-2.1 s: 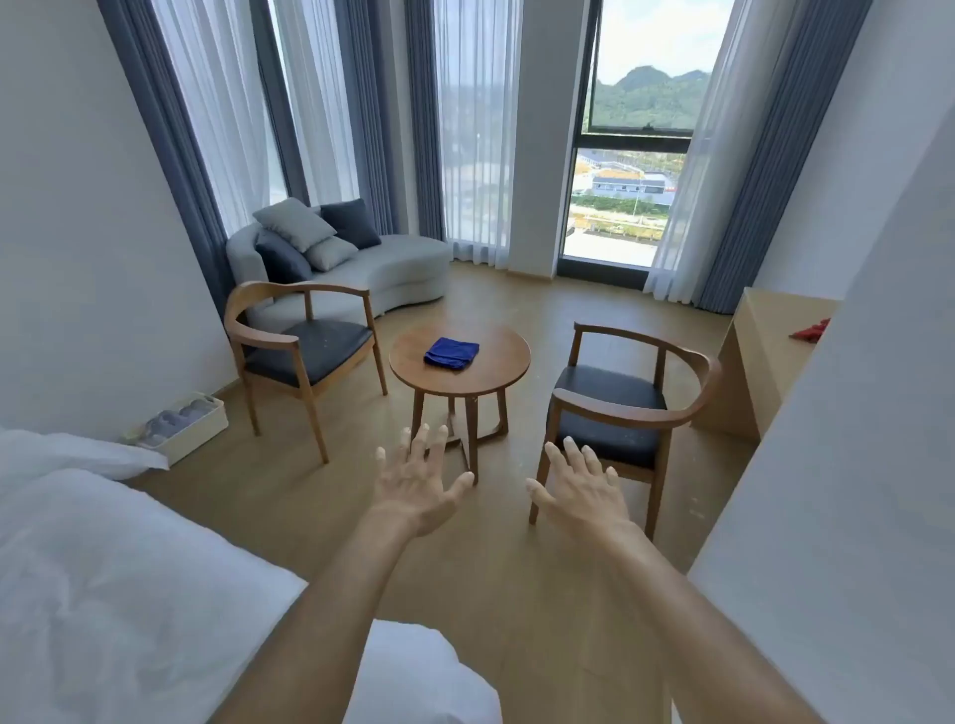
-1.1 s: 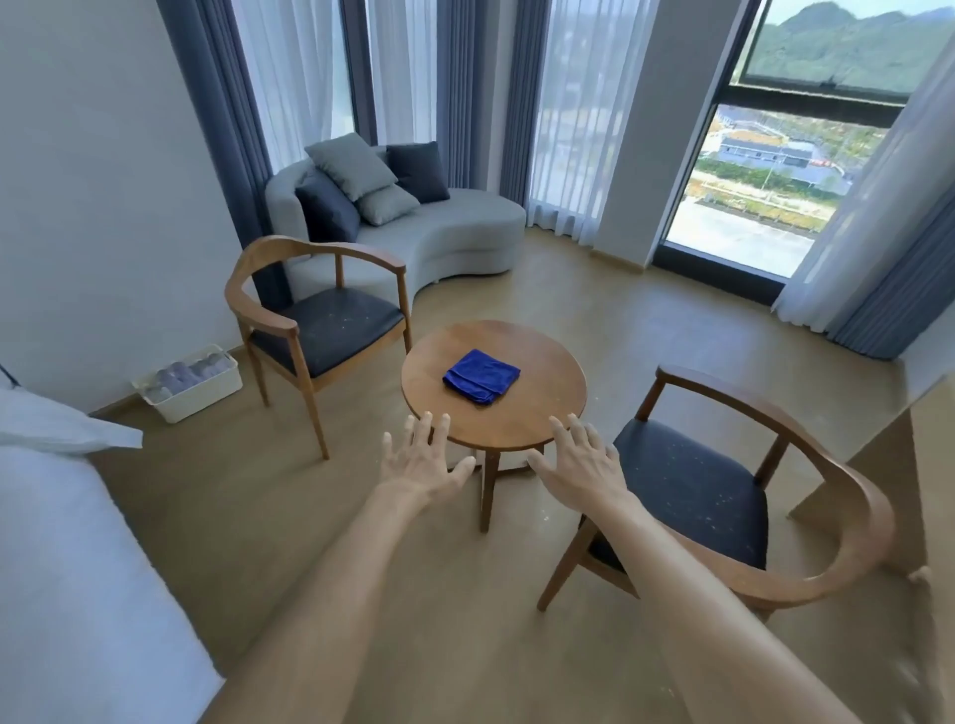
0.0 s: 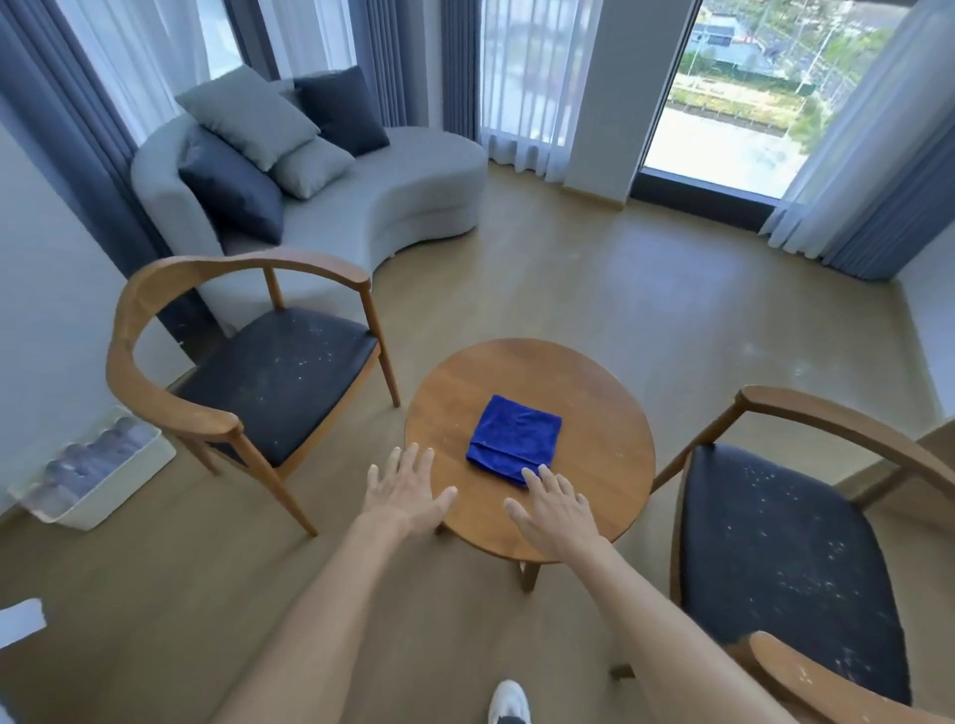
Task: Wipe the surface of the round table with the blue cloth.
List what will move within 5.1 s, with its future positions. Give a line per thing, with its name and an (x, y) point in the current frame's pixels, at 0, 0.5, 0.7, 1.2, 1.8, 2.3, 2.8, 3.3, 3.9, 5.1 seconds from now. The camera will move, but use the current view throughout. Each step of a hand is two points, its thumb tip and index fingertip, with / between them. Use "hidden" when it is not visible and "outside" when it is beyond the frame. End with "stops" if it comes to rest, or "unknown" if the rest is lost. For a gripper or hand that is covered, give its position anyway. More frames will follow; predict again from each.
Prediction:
blue cloth: (513, 439) (513, 439) (513, 439) (512, 440) (501, 451) (530, 431) (574, 474) (562, 415) (569, 379) (582, 390)
left hand: (452, 481)/(427, 440) (474, 410)/(463, 386) (491, 403)/(492, 384) (498, 401)/(511, 393) (481, 446)/(473, 446) (488, 412)/(487, 408) (514, 434)/(523, 421) stops
right hand: (507, 496)/(526, 465) (527, 424)/(543, 410) (538, 423)/(551, 411) (549, 435)/(543, 419) (507, 464)/(513, 455) (513, 435)/(525, 418) (561, 474)/(577, 458) (546, 413)/(566, 404) (555, 376)/(578, 369) (574, 394)/(584, 381)

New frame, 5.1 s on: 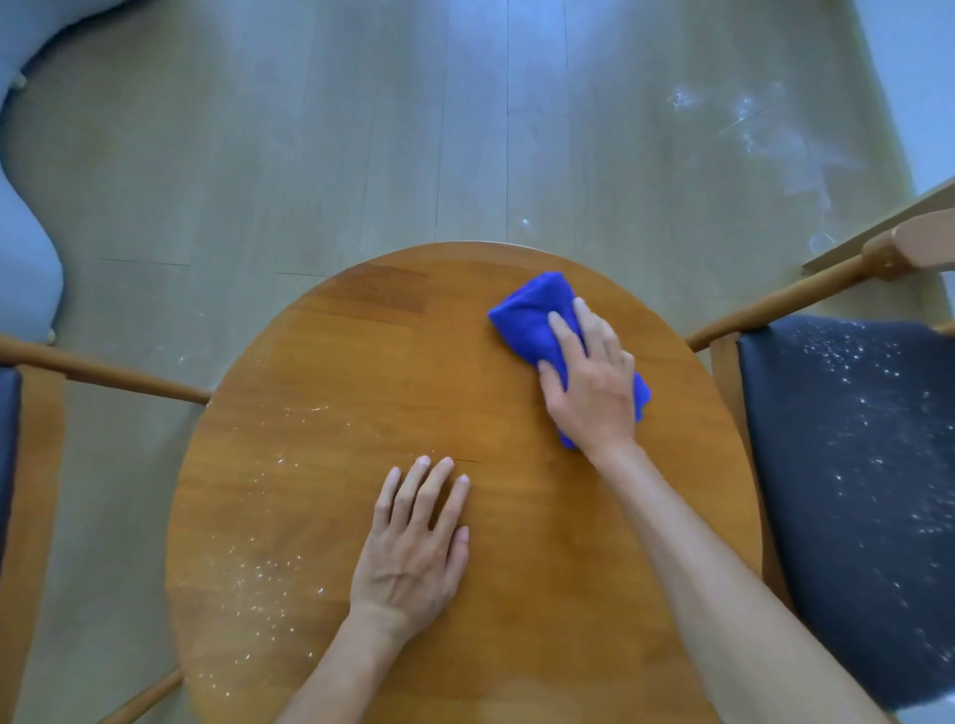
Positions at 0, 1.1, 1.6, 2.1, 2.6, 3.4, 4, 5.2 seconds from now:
blue cloth: (567, 355) outside outside (548, 619) (466, 622) (448, 708) (502, 634) (174, 484)
left hand: (459, 523)/(456, 477) (450, 519)/(445, 474) (453, 527)/(448, 476) (442, 517)/(450, 476) (543, 698)/(521, 607) outside/(502, 696) (533, 675)/(545, 615) (204, 478)/(187, 431)
right hand: (549, 368)/(558, 325) outside outside (512, 615)/(557, 574) (588, 613)/(609, 559) (591, 610)/(615, 558) (598, 609)/(610, 558) (579, 582)/(609, 542)

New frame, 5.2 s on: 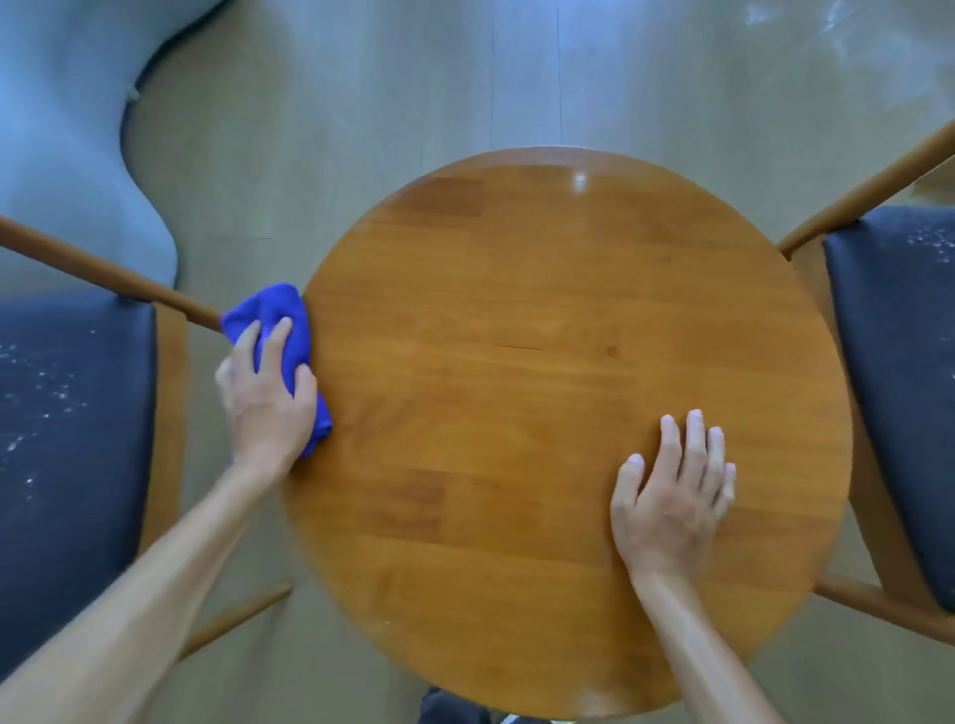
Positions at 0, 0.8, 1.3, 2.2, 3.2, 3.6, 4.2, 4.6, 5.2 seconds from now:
blue cloth: (278, 367) (376, 598) (621, 498) (574, 501) (645, 449) (613, 273) (734, 328) (328, 321) (646, 260)
left hand: (300, 363)/(284, 324) (413, 635)/(425, 581) (593, 471)/(582, 419) (421, 452)/(399, 397) (423, 452)/(405, 395) (423, 453)/(404, 396) (422, 457)/(400, 397) (416, 462)/(395, 415) (425, 453)/(403, 395)
right hand: (647, 458)/(678, 423) (659, 462)/(675, 423) (633, 535)/(660, 477) (529, 500)/(574, 453) (635, 465)/(617, 410) (575, 255)/(628, 212) (704, 300)/(754, 279) (298, 349)/(280, 309) (622, 241)/(664, 207)

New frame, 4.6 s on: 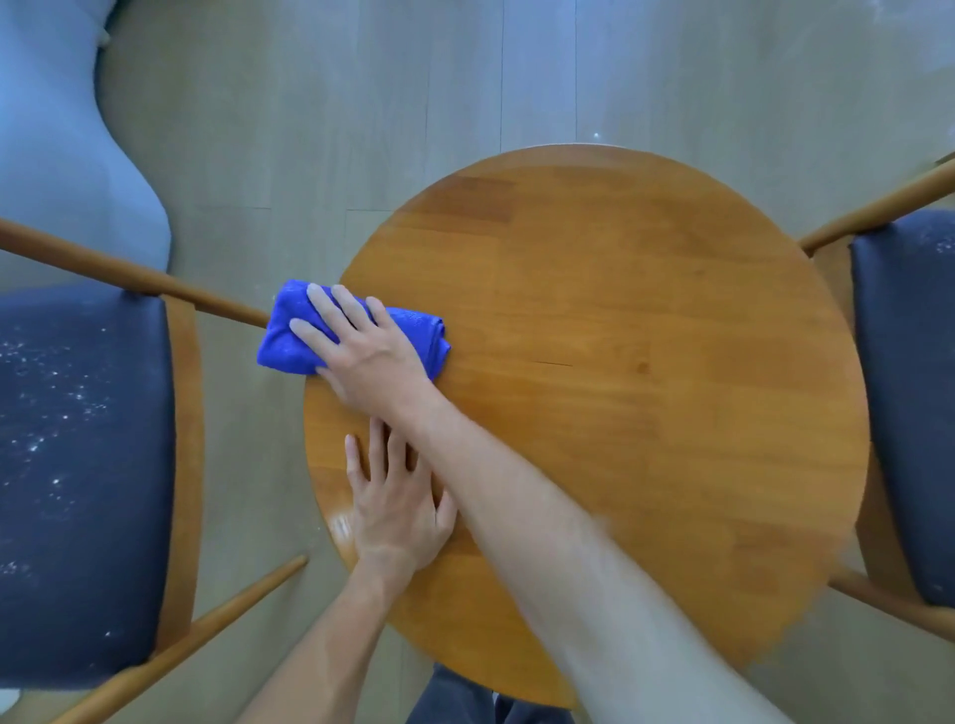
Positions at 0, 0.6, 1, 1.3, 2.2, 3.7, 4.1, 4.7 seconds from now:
blue cloth: (355, 334) (681, 279) (792, 447) (528, 566) (410, 580) (711, 543) (764, 500) (407, 312)
left hand: (446, 475)/(422, 425) (455, 467)/(432, 408) (455, 466)/(433, 409) (452, 469)/(431, 411) (402, 519)/(365, 451) (427, 522)/(401, 471) (438, 492)/(417, 442) (437, 491)/(415, 441)
right hand: (327, 365)/(305, 322) (658, 257)/(702, 222) (765, 436)/(793, 399) (497, 566)/(514, 517) (506, 551)/(513, 500) (667, 491)/(719, 461) (723, 462)/(768, 428) (370, 318)/(373, 265)

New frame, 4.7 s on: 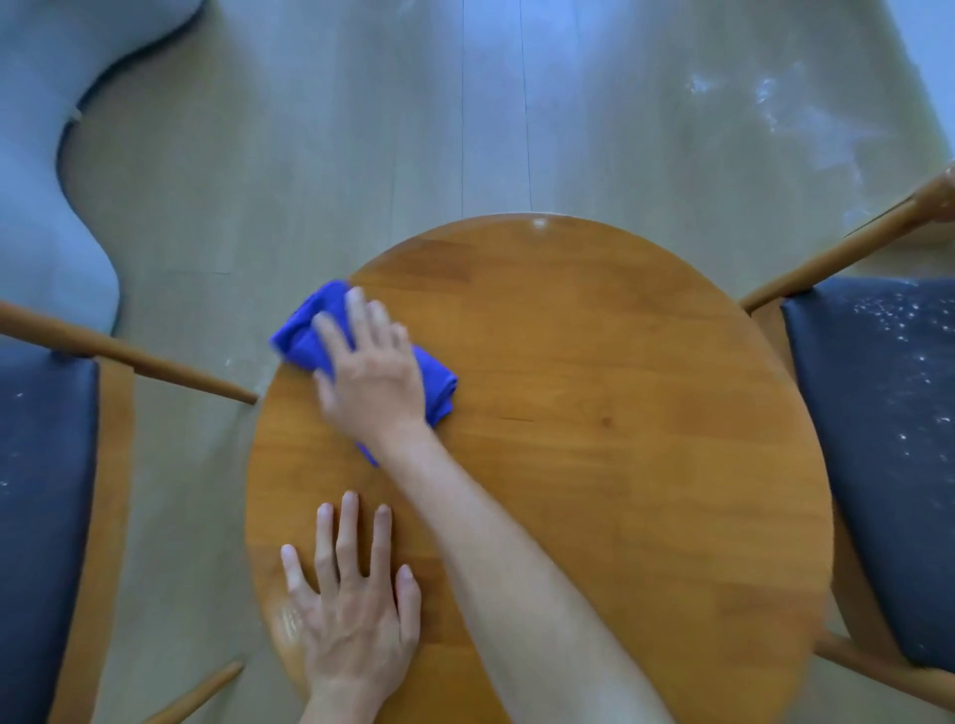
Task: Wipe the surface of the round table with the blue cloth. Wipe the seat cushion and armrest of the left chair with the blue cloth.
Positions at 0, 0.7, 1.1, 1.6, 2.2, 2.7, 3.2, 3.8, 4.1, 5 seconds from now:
blue cloth: (366, 369) (765, 453) (485, 595) (491, 589) hidden hidden hidden hidden hidden hidden
left hand: (395, 566)/(371, 508) (401, 561)/(375, 503) (397, 562)/(378, 507) (403, 570)/(419, 512) unknown
right hand: (325, 374)/(331, 320) (745, 427)/(795, 405) (437, 589)/(472, 527) (509, 643)/(509, 542) unknown

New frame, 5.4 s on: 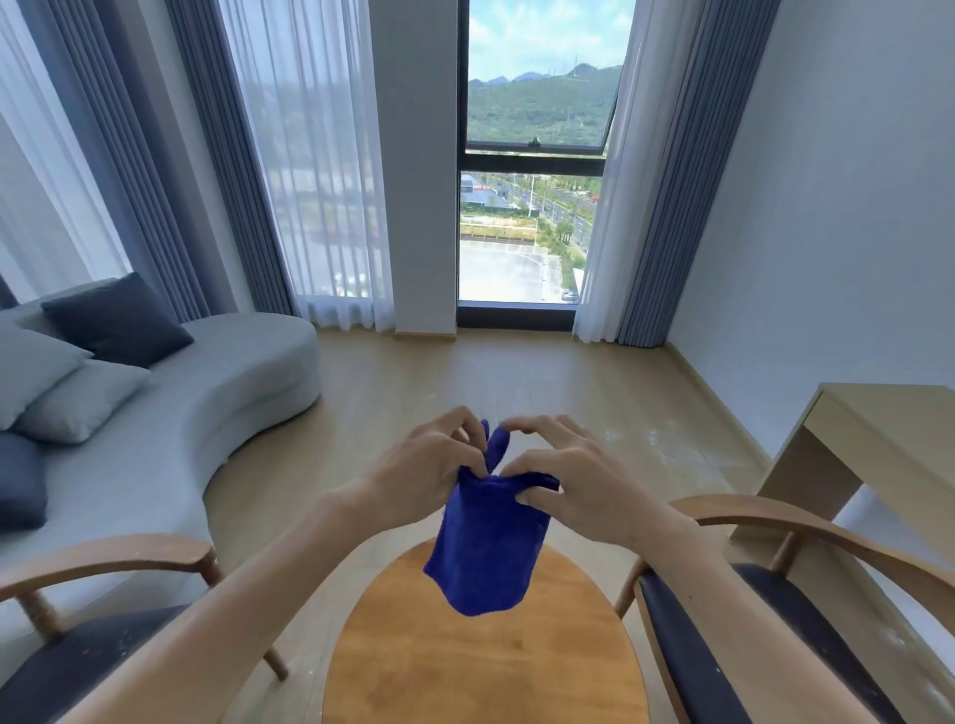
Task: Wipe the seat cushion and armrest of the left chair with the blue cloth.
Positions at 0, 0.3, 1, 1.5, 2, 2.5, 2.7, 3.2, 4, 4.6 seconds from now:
blue cloth: (489, 530) (495, 543) (487, 510) (380, 538) outside outside outside outside (59, 674) (75, 677)
left hand: (467, 462)/(481, 475) (448, 466)/(484, 486) (488, 478)/(490, 444) (365, 492)/(360, 445) outside outside outside outside outside outside
right hand: (520, 482)/(496, 477) (514, 486)/(493, 480) (510, 468)/(511, 404) (384, 558)/(383, 513) outside outside outside outside (65, 690)/(63, 656) (40, 705)/(75, 652)

